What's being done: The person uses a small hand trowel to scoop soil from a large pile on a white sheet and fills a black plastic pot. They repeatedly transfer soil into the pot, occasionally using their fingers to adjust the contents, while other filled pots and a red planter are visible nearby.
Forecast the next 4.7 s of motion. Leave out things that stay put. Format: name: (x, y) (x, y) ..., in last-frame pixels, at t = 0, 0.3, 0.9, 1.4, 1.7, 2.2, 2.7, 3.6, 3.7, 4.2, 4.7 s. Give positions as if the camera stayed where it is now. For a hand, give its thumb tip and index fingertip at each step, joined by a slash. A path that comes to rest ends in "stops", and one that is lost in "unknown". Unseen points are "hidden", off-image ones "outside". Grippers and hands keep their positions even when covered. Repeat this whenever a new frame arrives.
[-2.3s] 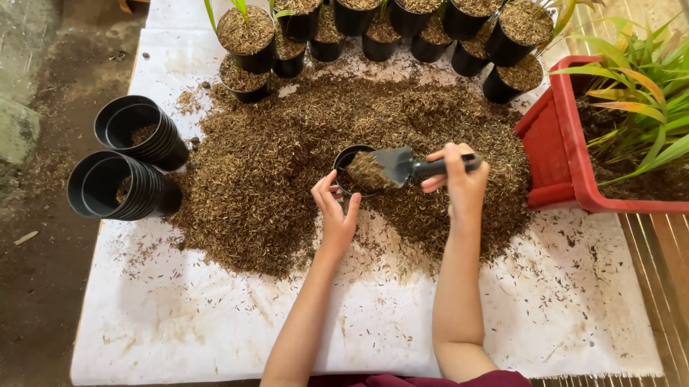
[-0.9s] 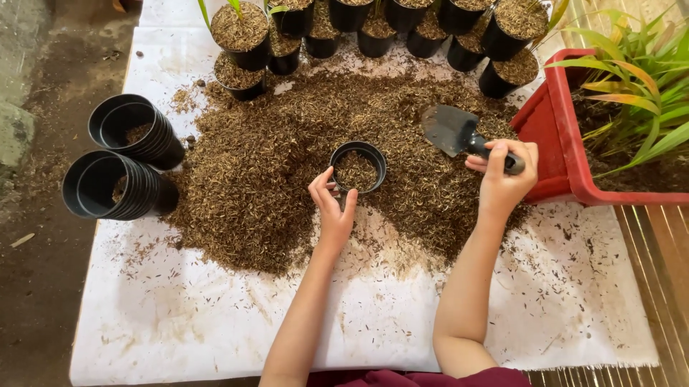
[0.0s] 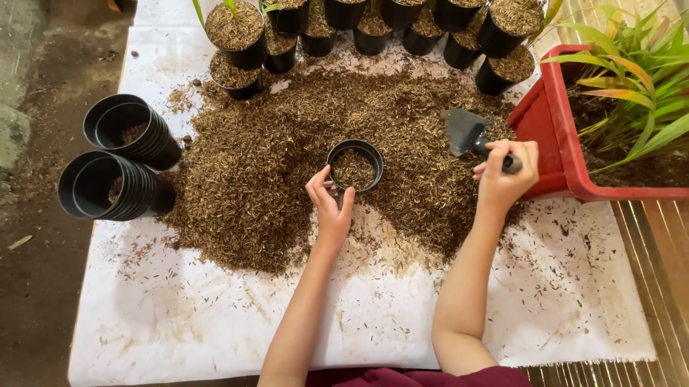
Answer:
small metal hand trowel with black handle: (479, 141) (470, 142) (471, 148) (450, 146) (428, 146) (425, 145) (413, 151) (420, 135) (417, 136) (437, 116) (443, 138)
right hand: (505, 141)/(489, 148) (499, 138)/(481, 146) (512, 136)/(492, 150) (515, 137)/(491, 148) (481, 135)/(462, 150) (476, 139)/(457, 153) (462, 145)/(444, 158) (438, 165)/(433, 140) (433, 165)/(433, 139) (449, 139)/(462, 125) (400, 148)/(412, 129)

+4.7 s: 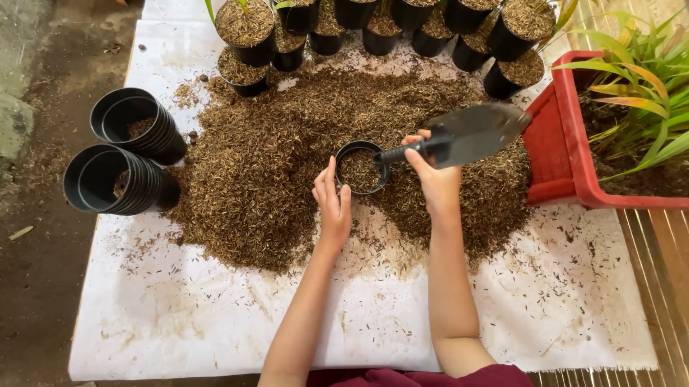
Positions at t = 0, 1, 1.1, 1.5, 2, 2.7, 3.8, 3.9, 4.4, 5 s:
small metal hand trowel with black handle: (452, 140) (409, 156) (404, 162) (400, 162) (397, 161) (400, 161) (399, 163) (402, 160) (397, 160) (390, 162)
left hand: (345, 182)/(333, 156) (346, 182)/(333, 156) (348, 183)/(334, 156) (345, 180)/(332, 154) (360, 186)/(330, 160) (367, 191)/(330, 164) (361, 188)/(331, 165) (354, 186)/(331, 167) (355, 186)/(329, 165) (345, 187)/(328, 158)
right hand: (409, 148)/(421, 130) (398, 147)/(389, 140) (391, 154)/(387, 147) (388, 154)/(387, 150) (389, 156)/(388, 152) (392, 153)/(391, 148) (387, 156)/(384, 155) (393, 154)/(388, 155) (387, 153)/(382, 151) (380, 156)/(377, 150)

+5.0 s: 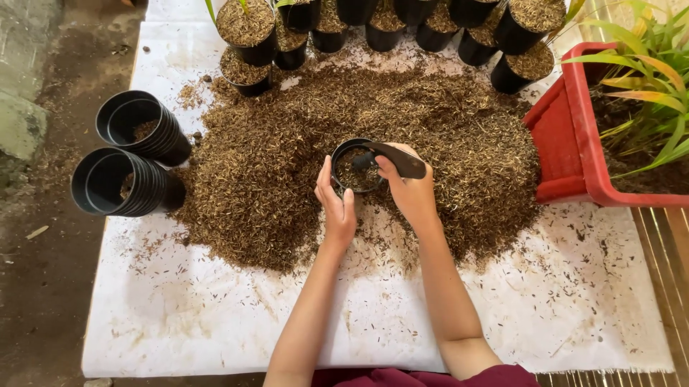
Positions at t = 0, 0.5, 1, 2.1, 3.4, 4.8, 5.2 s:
small metal hand trowel with black handle: (391, 160) (383, 159) (386, 159) (408, 155) (395, 156) stops
left hand: (346, 186)/(329, 157) (345, 184)/(327, 156) (347, 184)/(328, 156) (346, 183)/(336, 155) (363, 187)/(328, 160) stops
right hand: (381, 155)/(377, 149) (371, 156)/(370, 145) (375, 152)/(372, 143) (399, 149)/(397, 141) (384, 152)/(385, 138) (380, 148)/(377, 142) (387, 149)/(385, 144)

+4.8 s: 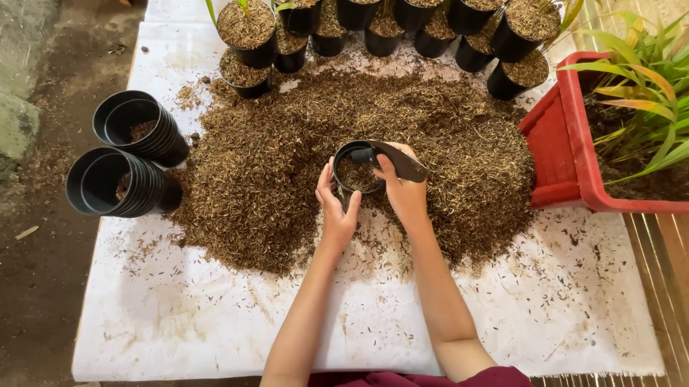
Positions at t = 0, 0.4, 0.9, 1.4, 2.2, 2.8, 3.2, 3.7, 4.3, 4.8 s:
small metal hand trowel with black handle: (391, 160) (393, 160) (407, 161) (407, 161) (408, 164) (405, 161) (398, 160) (401, 159) (390, 161) (385, 167)
left hand: (358, 190)/(330, 165) (359, 189)/(330, 164) (359, 190)/(332, 164) (357, 191)/(333, 163) (356, 192)/(333, 164) (357, 192)/(334, 163) (356, 192)/(333, 165) (343, 187)/(327, 164) (357, 189)/(325, 167) (336, 187)/(318, 169)
right hand: (381, 152)/(377, 146) (388, 152)/(386, 148) (399, 153)/(397, 149) (400, 156)/(403, 147) (395, 162)/(402, 141) (393, 159)/(397, 143) (387, 156)/(388, 148) (391, 153)/(387, 139) (381, 153)/(376, 145) (377, 160)/(371, 151)

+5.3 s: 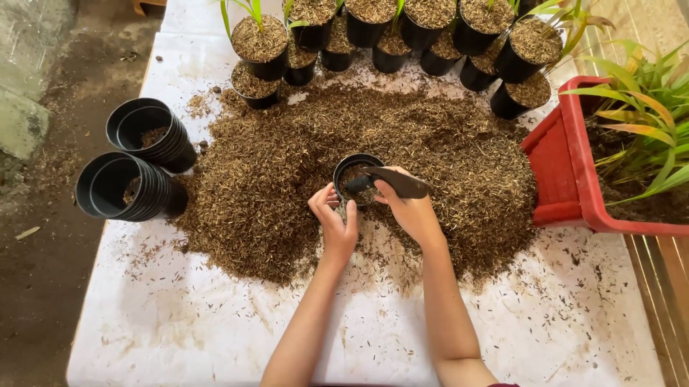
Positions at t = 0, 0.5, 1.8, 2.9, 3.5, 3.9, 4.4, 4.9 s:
small metal hand trowel with black handle: (388, 182) (403, 179) (410, 173) (404, 175) (406, 176) (407, 173) (398, 175) (393, 179)
left hand: (351, 198)/(333, 181) (360, 203)/(339, 182) (362, 199)/(339, 177) (344, 197)/(328, 171) (349, 197)/(332, 175) (366, 203)/(335, 177) stops
right hand: (379, 178)/(374, 174) (396, 175)/(393, 167) (403, 169)/(405, 176) (394, 173)/(400, 178) (399, 171)/(399, 171) (403, 169)/(402, 167) (393, 173)/(391, 169) (388, 176)/(382, 169)

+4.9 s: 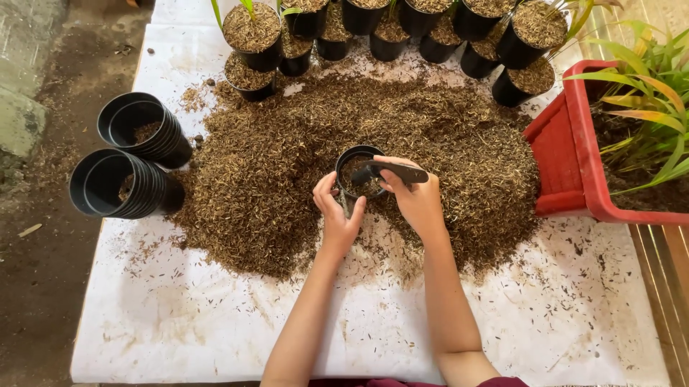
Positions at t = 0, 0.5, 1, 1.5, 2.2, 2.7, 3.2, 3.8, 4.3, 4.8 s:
small metal hand trowel with black handle: (391, 171) (407, 165) (411, 160) (410, 152) (409, 122) (415, 138) (485, 141) (501, 143) (496, 148) (485, 158)
right hand: (386, 168)/(380, 161) (399, 159)/(395, 147) (410, 160)/(411, 150) (408, 160)/(408, 156) (393, 157)/(411, 133) (418, 167)/(425, 137) (488, 168)/(497, 143) (517, 154)/(520, 145) (511, 158)/(506, 152) (518, 165)/(504, 158)

